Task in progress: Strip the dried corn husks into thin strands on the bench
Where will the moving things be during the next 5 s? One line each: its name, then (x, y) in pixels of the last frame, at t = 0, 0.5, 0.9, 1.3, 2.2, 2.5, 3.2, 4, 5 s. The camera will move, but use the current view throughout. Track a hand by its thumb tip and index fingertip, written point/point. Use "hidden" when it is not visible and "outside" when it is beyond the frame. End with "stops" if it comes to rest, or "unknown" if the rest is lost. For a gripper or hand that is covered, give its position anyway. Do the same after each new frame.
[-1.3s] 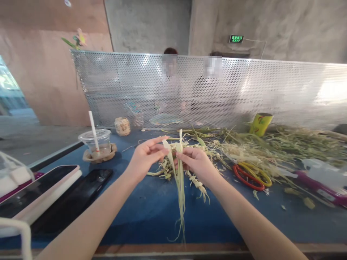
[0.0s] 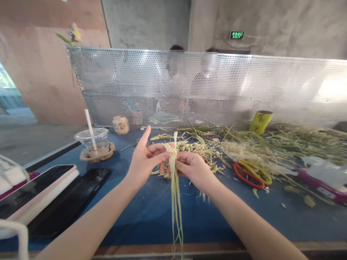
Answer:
bunch of pale green corn husk strips: (175, 181) (175, 174) (164, 172) (167, 166) (174, 176) (175, 180) (189, 167) (199, 211) (173, 194)
left hand: (172, 154)/(147, 126) (162, 144)/(143, 124) (166, 147)/(148, 128) (156, 139)/(142, 125) (176, 154)/(160, 134) (180, 156)/(182, 147) (190, 179)/(195, 174) (155, 175)/(169, 154) (159, 153)/(148, 139)
right hand: (169, 161)/(165, 164) (169, 160)/(167, 165) (164, 166)/(164, 175) (174, 160)/(172, 169) (174, 155)/(175, 157) (178, 152)/(180, 153) (198, 137)/(199, 139) (248, 225)/(234, 218) (156, 155)/(164, 167)

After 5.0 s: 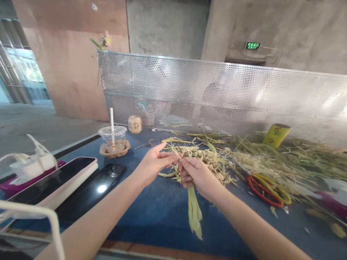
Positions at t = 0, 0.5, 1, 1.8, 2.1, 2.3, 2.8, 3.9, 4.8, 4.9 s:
bunch of pale green corn husk strips: (192, 199) (183, 183) (180, 182) (181, 177) (183, 177) (188, 177) (190, 179) (194, 181) (196, 187) (197, 188)
left hand: (180, 156)/(165, 141) (175, 161)/(155, 140) (173, 161)/(154, 140) (175, 152)/(156, 129) (178, 155)/(158, 127) (179, 154)/(158, 129) (178, 156)/(163, 145) (177, 161)/(148, 128) (174, 156)/(150, 123) (174, 155)/(150, 123)
right hand: (178, 158)/(183, 170) (181, 160)/(178, 163) (179, 159)/(177, 163) (178, 150)/(180, 151) (178, 154)/(183, 154) (181, 152)/(184, 152) (181, 156)/(180, 156) (185, 153)/(185, 153) (180, 156)/(177, 156) (179, 157)/(176, 157)

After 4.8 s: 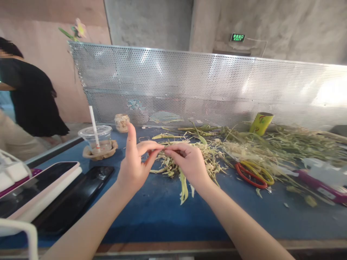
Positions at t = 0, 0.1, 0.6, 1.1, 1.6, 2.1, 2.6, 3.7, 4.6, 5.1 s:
bunch of pale green corn husk strips: (183, 181) (184, 181) (184, 175) (179, 178) (177, 178) (178, 177) (181, 177) (168, 153) (171, 156) (170, 159)
left hand: (160, 152)/(129, 119) (160, 151)/(129, 118) (166, 154)/(141, 120) (167, 153)/(143, 124) (166, 155)/(148, 127) (167, 158)/(155, 135) (168, 160)/(141, 122) (167, 155)/(145, 128) (165, 154)/(146, 128) (163, 153)/(144, 130)
right hand: (166, 151)/(163, 152) (165, 152)/(163, 153) (168, 149)/(169, 150) (167, 149)/(168, 150) (170, 158)/(171, 159) (173, 159)/(172, 163) (169, 158)/(168, 157) (176, 163)/(165, 164) (173, 162)/(168, 166) (170, 169)/(168, 175)

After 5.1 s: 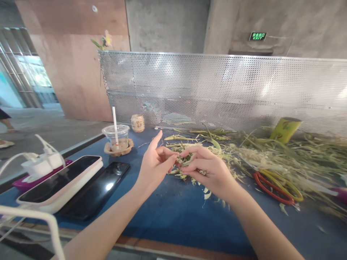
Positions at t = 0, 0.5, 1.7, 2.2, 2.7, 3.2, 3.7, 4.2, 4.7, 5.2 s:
bunch of pale green corn husk strips: (186, 161) (191, 161) (192, 162) (198, 178) (202, 190) (204, 190) (209, 203) (206, 190) (208, 187) (205, 186)
left hand: (179, 154)/(160, 130) (180, 153)/(160, 129) (183, 153)/(163, 128) (181, 154)/(169, 127) (190, 172)/(162, 122) (188, 172)/(162, 122) (194, 198)/(177, 129) (185, 166)/(162, 120) (188, 184)/(209, 193) (184, 162)/(165, 125)
right hand: (186, 170)/(184, 177) (193, 157)/(192, 159) (189, 158)/(187, 159) (185, 157)/(185, 150) (191, 176)/(188, 154) (191, 176)/(187, 152) (191, 199)/(178, 167) (186, 172)/(188, 165) (190, 165)/(195, 161) (191, 164)/(196, 160)

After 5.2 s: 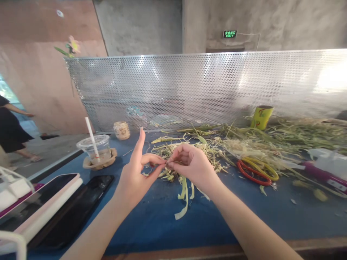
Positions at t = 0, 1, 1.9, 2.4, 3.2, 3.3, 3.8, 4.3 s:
bunch of pale green corn husk strips: (184, 186) (181, 201) (182, 207) (183, 200) (196, 180) (194, 182) (196, 184) (250, 199)
left hand: (164, 165)/(139, 131) (166, 163)/(138, 135) (161, 161)/(129, 136) (164, 162)/(141, 135) (173, 175)/(174, 147) (174, 178)/(175, 147) (187, 179)/(173, 141) (219, 199)/(250, 187)
right hand: (170, 166)/(175, 161) (174, 164)/(167, 170) (172, 170)/(168, 185) (168, 170)/(170, 166) (186, 179)/(184, 179) (186, 180)/(185, 180) (195, 183)/(196, 189) (226, 198)/(224, 200)

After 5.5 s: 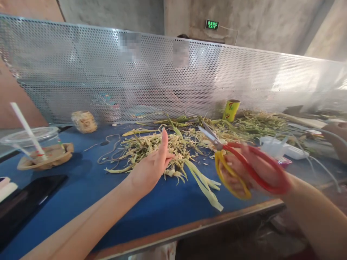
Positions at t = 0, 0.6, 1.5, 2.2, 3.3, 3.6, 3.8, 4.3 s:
bunch of pale green corn husk strips: (200, 178) (179, 165) (190, 163) (190, 165) (191, 179) (189, 178) (188, 179) (173, 166)
scissors with red and yellow handles: hidden (225, 200) (221, 202) (223, 203) (211, 158) (211, 158) (211, 158) hidden
left hand: (171, 160)/(166, 132) (172, 161)/(164, 135) (174, 165)/(180, 156) (175, 165)/(184, 154) (171, 156)/(157, 147) (171, 168)/(163, 137) (165, 168)/(168, 140) (154, 147)/(162, 127)

